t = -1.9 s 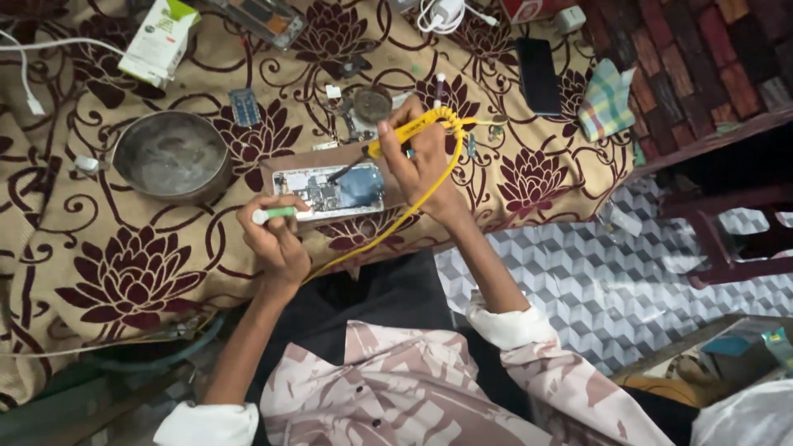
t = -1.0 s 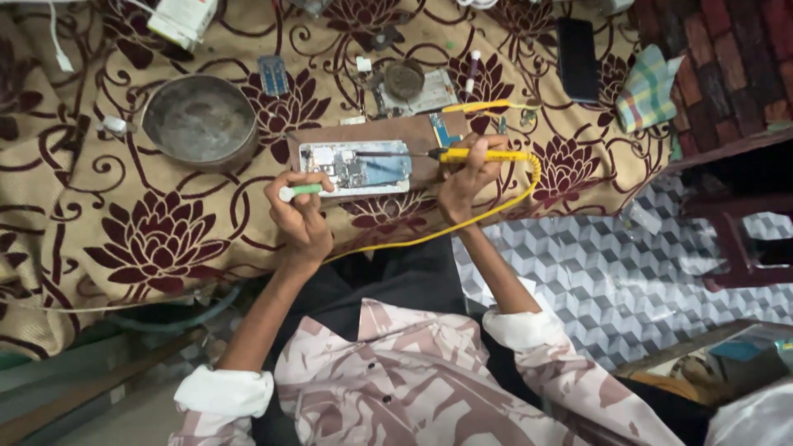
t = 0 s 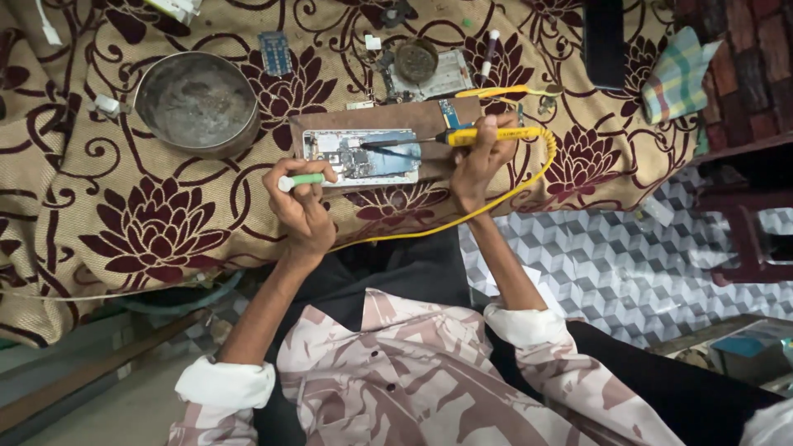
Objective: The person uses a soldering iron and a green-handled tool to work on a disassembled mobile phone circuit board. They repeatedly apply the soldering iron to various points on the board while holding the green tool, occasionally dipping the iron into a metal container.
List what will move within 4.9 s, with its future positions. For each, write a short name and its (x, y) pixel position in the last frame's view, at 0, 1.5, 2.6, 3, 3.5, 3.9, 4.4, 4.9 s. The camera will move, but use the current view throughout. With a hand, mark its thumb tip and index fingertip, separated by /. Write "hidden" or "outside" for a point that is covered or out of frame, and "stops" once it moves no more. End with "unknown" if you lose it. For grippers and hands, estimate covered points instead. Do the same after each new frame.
yellow soldering iron: (463, 136) (492, 67) (491, 54) (486, 66) (492, 55) (497, 42) (499, 59) (515, 120)
small round flux tin: (415, 61) (415, 61) (415, 61) (415, 61) (441, 67) (436, 74) stops
right hand: (494, 120)/(487, 130) (508, 52)/(504, 65) (493, 40)/(495, 53) (496, 46)/(498, 55) (492, 36)/(497, 48) (499, 26)/(500, 36) (512, 35)/(510, 48) (547, 103)/(532, 112)

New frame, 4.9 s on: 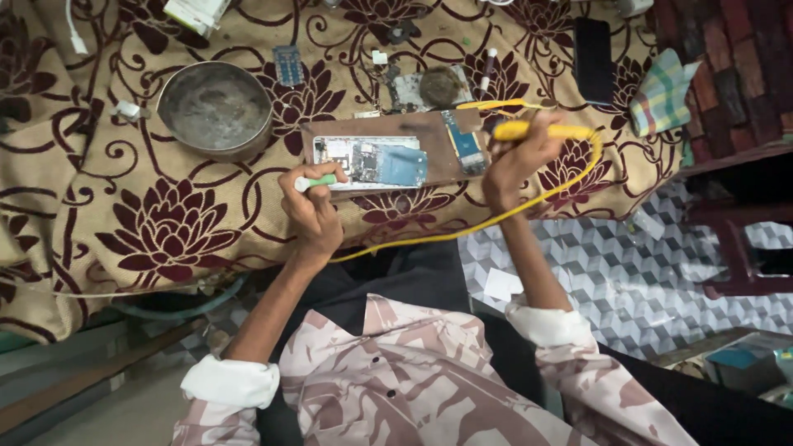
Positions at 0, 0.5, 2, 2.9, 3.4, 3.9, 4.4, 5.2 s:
yellow soldering iron: (518, 130) (472, 173) (463, 172) (471, 170) stops
right hand: (547, 115)/(533, 123) (503, 161)/(494, 171) (499, 162)/(486, 165) (508, 162)/(494, 169) stops

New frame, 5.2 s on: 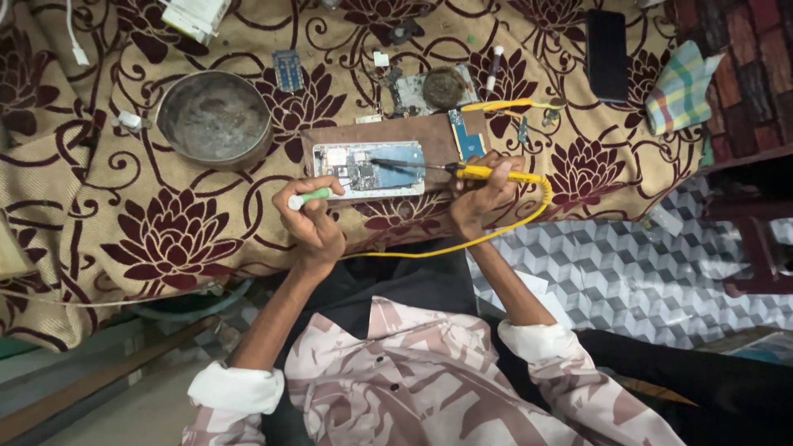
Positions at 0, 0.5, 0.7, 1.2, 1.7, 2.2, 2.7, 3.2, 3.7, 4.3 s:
yellow soldering iron: (471, 171) (471, 172) (470, 169) (470, 171) (470, 171) (467, 170) (468, 169) (470, 169) (455, 150) (435, 134)
right hand: (509, 162)/(496, 169) (509, 162)/(496, 169) (509, 160)/(496, 168) (508, 161)/(495, 168) (505, 163)/(495, 169) (506, 161)/(493, 167) (507, 160)/(495, 165) (504, 158)/(493, 165) (474, 129)/(472, 139) (427, 119)/(437, 120)

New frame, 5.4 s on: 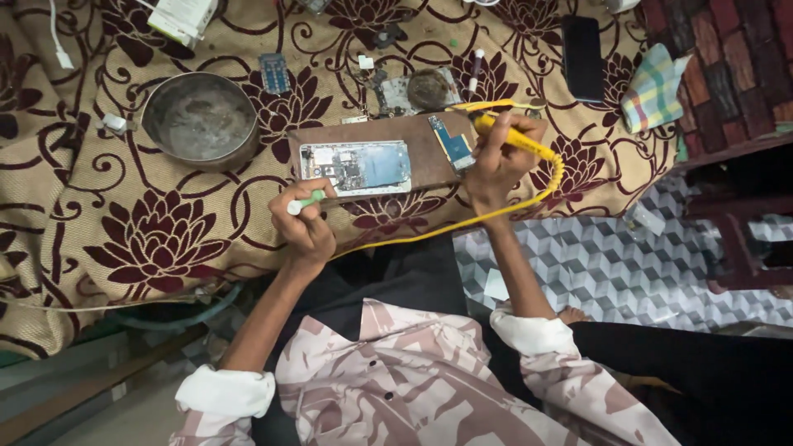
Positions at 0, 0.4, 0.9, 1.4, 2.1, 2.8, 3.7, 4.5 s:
yellow soldering iron: (498, 129) (497, 99) (497, 93) (489, 87) (501, 64) (479, 65) (508, 91) (460, 178)
right hand: (505, 116)/(505, 124) (501, 81)/(500, 95) (506, 74)/(500, 91) (496, 68)/(491, 86) (501, 48)/(498, 58) (481, 51)/(481, 64) (519, 70)/(514, 82) (483, 169)/(470, 170)

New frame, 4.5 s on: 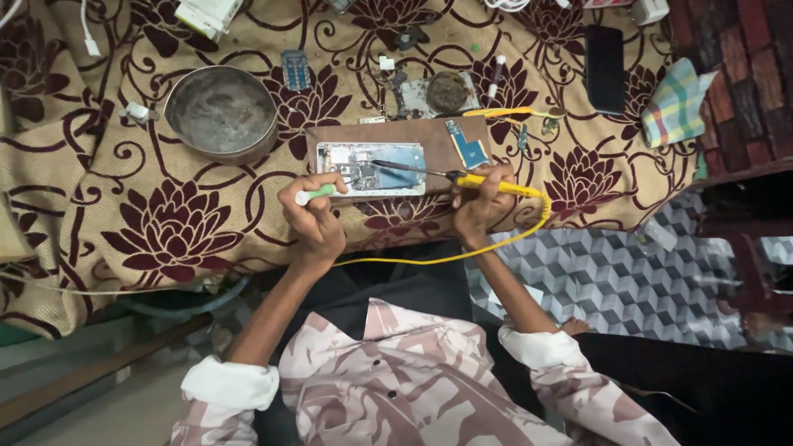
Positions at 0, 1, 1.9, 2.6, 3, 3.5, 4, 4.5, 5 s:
yellow soldering iron: (473, 181) (467, 179) (468, 178) (468, 180) (468, 179) (444, 161) (441, 157) (439, 154) (486, 171)
left hand: (320, 198)/(313, 184) (325, 202)/(318, 187) (327, 199)/(321, 189) (329, 204)/(322, 188) (329, 195)/(323, 190) (333, 204)/(325, 190) (338, 211)/(328, 193) (331, 196)/(325, 184) (319, 197)/(316, 181)
right hand: (498, 173)/(484, 173) (492, 174)/(479, 175) (493, 173)/(480, 173) (493, 173)/(482, 176) (489, 170)/(481, 171) (440, 148)/(447, 147) (448, 133)/(448, 155) (435, 131)/(448, 158) (515, 156)/(491, 168)

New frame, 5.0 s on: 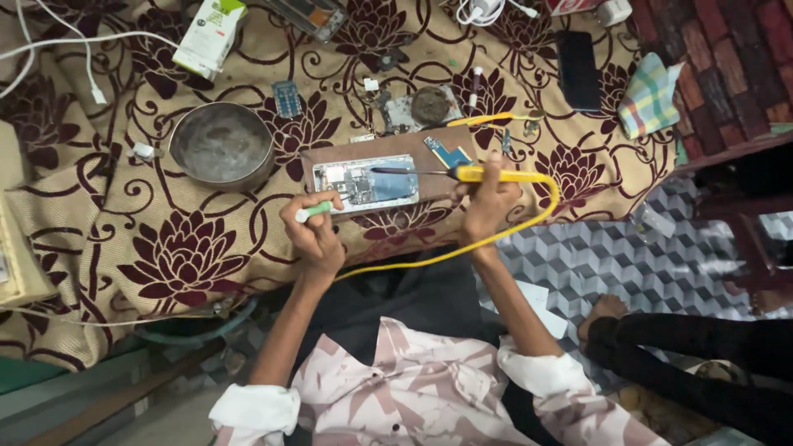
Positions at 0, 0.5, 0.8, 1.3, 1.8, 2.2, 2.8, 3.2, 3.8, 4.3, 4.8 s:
yellow soldering iron: (471, 173) (510, 126) (488, 118) (492, 107) (495, 112) (495, 111) (504, 126) (471, 174) (457, 190) stops
left hand: (316, 213)/(312, 199) (317, 208)/(311, 197) (313, 207)/(310, 194) (311, 207)/(311, 194) (311, 206)/(311, 194) (310, 207)/(311, 194) (310, 209)/(310, 196) (310, 206)/(309, 194) (313, 212)/(307, 196) (322, 211)/(308, 195) (316, 206)/(300, 187)
right hand: (496, 157)/(476, 171) (526, 113)/(510, 126) (495, 103)/(486, 119) (497, 93)/(485, 113) (505, 98)/(492, 115) (504, 98)/(493, 113) (513, 111)/(500, 124) (496, 162)/(467, 172) (478, 182)/(467, 183) stops

